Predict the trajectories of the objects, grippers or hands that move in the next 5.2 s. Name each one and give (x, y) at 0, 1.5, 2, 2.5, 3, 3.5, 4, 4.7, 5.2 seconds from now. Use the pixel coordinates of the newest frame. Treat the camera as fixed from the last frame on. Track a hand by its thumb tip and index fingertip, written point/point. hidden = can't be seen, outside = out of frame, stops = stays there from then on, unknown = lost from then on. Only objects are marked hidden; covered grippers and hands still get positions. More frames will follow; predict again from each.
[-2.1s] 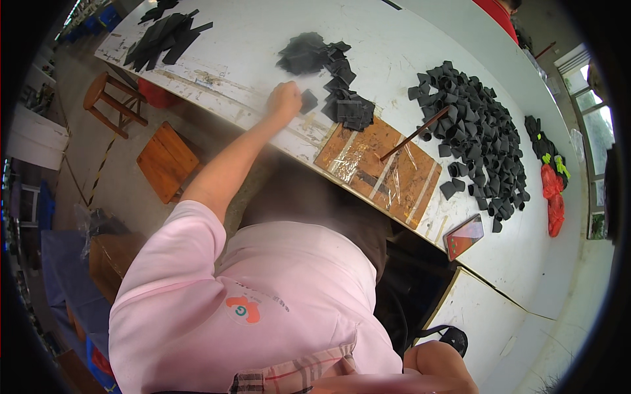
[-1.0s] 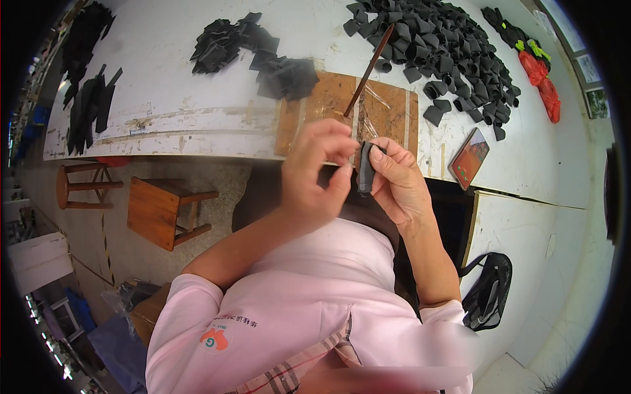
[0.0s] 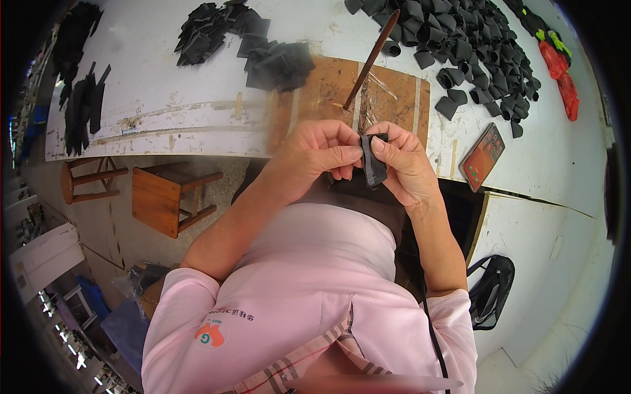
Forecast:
small black fabric sleeve: (374, 159) (357, 103) (369, 50) (377, 54) (358, 25) (374, 48) (438, 10) (371, 101) (377, 119)
left hand: (359, 151)/(360, 151) (341, 97)/(343, 88) (341, 39)/(352, 27) (360, 25)/outside (308, 7)/outside (362, 35)/(374, 25) (321, 43)/(312, 12) (354, 110)/(351, 106) (342, 119)/(335, 118)
right hand: (376, 140)/(368, 134) (378, 97)/(370, 110) (393, 22)/(387, 54) (402, 41)/(404, 42) (377, 55)/(391, 44) (379, 70)/(393, 64) (443, 36)/(429, 43) (377, 121)/(388, 114) (395, 128)/(393, 120)

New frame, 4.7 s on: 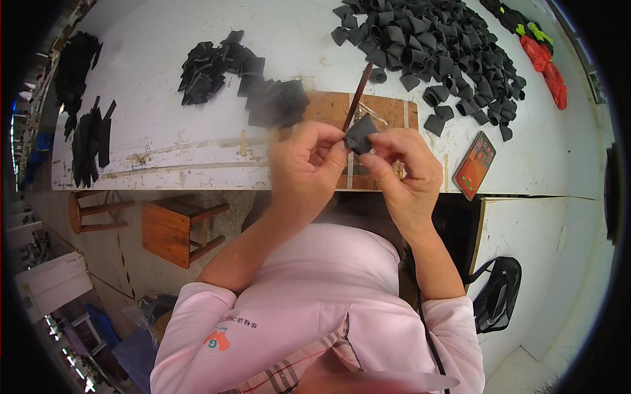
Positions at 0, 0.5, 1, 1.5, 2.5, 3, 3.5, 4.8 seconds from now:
small black fabric sleeve: (360, 135) (368, 149) hidden hidden hidden hidden hidden hidden
small black fabric sleeve: hidden hidden (249, 87) (318, 167) (356, 182) (344, 180) (332, 164) (341, 139)
left hand: (345, 144)/(343, 140) (337, 152)/(330, 152) (241, 87)/(237, 86) (314, 158)/(324, 152) (327, 169)/(337, 178) (331, 167)/(335, 171) (328, 167)/(326, 167) (319, 144)/(316, 133)
right hand: (366, 152)/(375, 144) (384, 154)/(382, 148) (413, 113)/(407, 111) (328, 161)/(325, 143) (358, 193)/(369, 193) (351, 201)/(353, 193) (340, 174)/(342, 169) (351, 148)/(354, 140)

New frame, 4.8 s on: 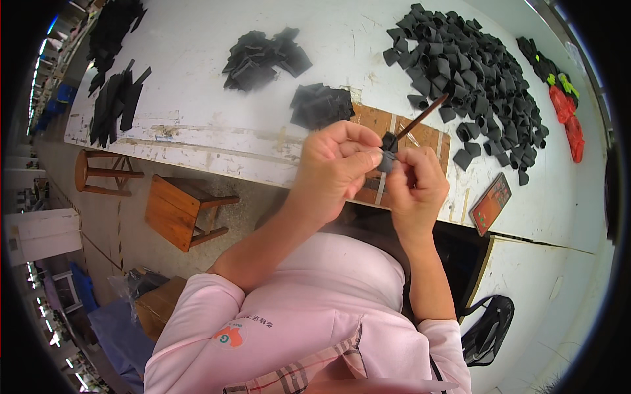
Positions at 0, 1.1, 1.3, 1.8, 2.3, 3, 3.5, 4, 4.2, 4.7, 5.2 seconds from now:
small black fabric sleeve: (387, 154) (414, 120) (420, 119) (410, 88) (410, 107) (413, 109) (509, 59) hidden hidden hidden hidden
small black fabric sleeve: hidden hidden hidden hidden hidden hidden hidden (315, 106) (312, 108) (336, 119) (350, 137)
left hand: (368, 153)/(367, 143) (395, 109)/(405, 97) (411, 115)/(413, 75) (382, 64)/(391, 62) (416, 101)/(419, 88) (407, 102)/(411, 99) (364, 96)/(365, 88) (315, 109)/(307, 103) (306, 109)/(302, 108) (305, 135)/(309, 126) (325, 147)/(329, 141)
right hand: (393, 164)/(398, 158) (429, 98)/(420, 122) (435, 105)/(434, 110) (422, 119)/(437, 101) (426, 122)/(429, 112) (420, 118)/(428, 115) (490, 77)/(478, 77) (391, 171)/(389, 176) (370, 172)/(368, 174) (356, 112)/(338, 132) (359, 135)/(353, 129)

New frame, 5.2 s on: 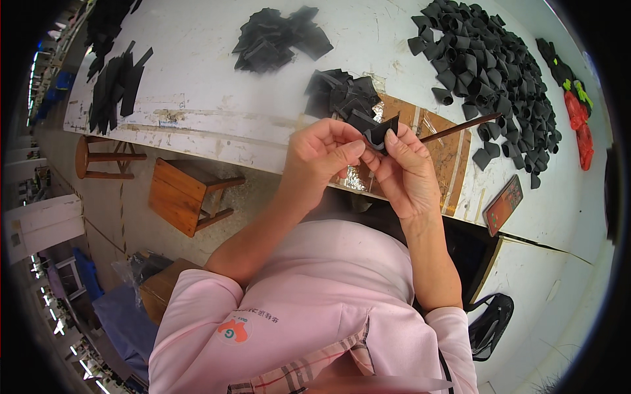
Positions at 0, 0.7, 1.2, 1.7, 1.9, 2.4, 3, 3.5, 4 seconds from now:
small black fabric sleeve: (382, 134) (389, 154) (388, 162) (401, 166) (401, 168) (402, 167) (400, 166) (438, 152) (453, 117)
left hand: (355, 143)/(358, 137) (365, 154)/(366, 152) (375, 160)/(375, 162) (381, 161)/(387, 159) (386, 164)/(389, 162) (383, 167)/(385, 163) (391, 155)/(390, 143) (416, 133)/(427, 124) (432, 98)/(442, 90)
right hand: (391, 133)/(385, 126) (385, 154)/(383, 146) (393, 160)/(387, 150) (408, 166)/(399, 155) (405, 165)/(397, 154) (397, 164)/(404, 149) (409, 167)/(415, 158) (462, 142)/(447, 162) (471, 103)/(459, 122)

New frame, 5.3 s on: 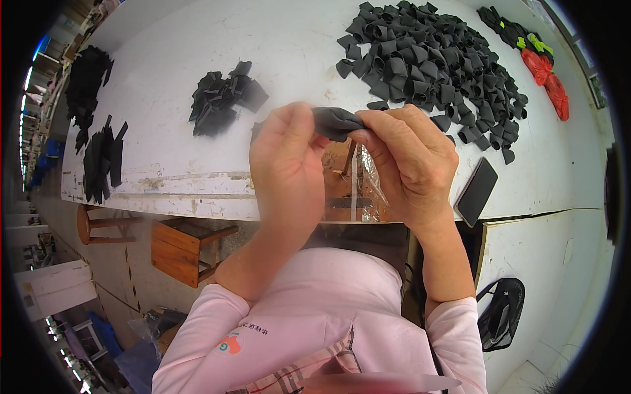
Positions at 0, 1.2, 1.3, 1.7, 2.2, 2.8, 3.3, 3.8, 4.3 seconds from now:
small black fabric sleeve: (336, 123) (348, 129) (348, 135) (378, 114) (352, 165) (350, 185) (442, 66) hidden hidden
small black fabric sleeve: (297, 165) (297, 165) (297, 165) (297, 165) (297, 165) (297, 165) (303, 162) (335, 186) (345, 184)
left hand: (298, 110)/(314, 108) (353, 131)/(350, 127) (353, 134)/(349, 131) (331, 133)/(324, 104) (343, 177)/(342, 172) (341, 197)/(339, 188) (299, 168)/(291, 155) (317, 179)/(315, 174) (335, 181)/(335, 183)
right hand: (360, 135)/(370, 121) (362, 140)/(366, 134) (360, 142)/(364, 137) (396, 131)/(391, 134) (371, 188)/(372, 184) (363, 188)/(370, 191) (452, 102)/(448, 99) (332, 195)/(341, 186) (357, 197)/(361, 190)

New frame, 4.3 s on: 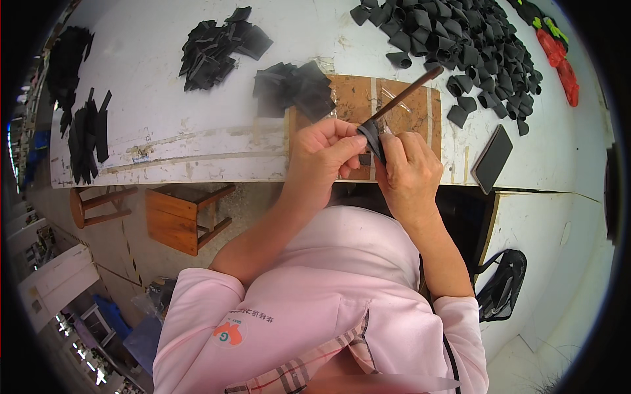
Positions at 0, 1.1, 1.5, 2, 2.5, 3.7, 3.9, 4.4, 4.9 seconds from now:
small black fabric sleeve: (373, 140) (405, 128) (406, 95) (407, 90) (426, 87) (418, 79) (419, 80) (400, 75) (404, 86)
left hand: (360, 136)/(359, 139) (372, 116)/(378, 107) (367, 88)/(384, 64) (371, 93)/(377, 66) (395, 81)/(395, 69) (372, 80)/(365, 71) (377, 85)/(370, 76) (332, 81)/(340, 82) (391, 90)/(391, 66)
right hand: (380, 155)/(387, 148) (416, 108)/(412, 128) (416, 65)/(404, 94) (407, 72)/(402, 99) (387, 123)/(412, 82) (411, 107)/(413, 81) (407, 107)/(409, 80) (407, 103)/(406, 79) (405, 106)/(409, 92)

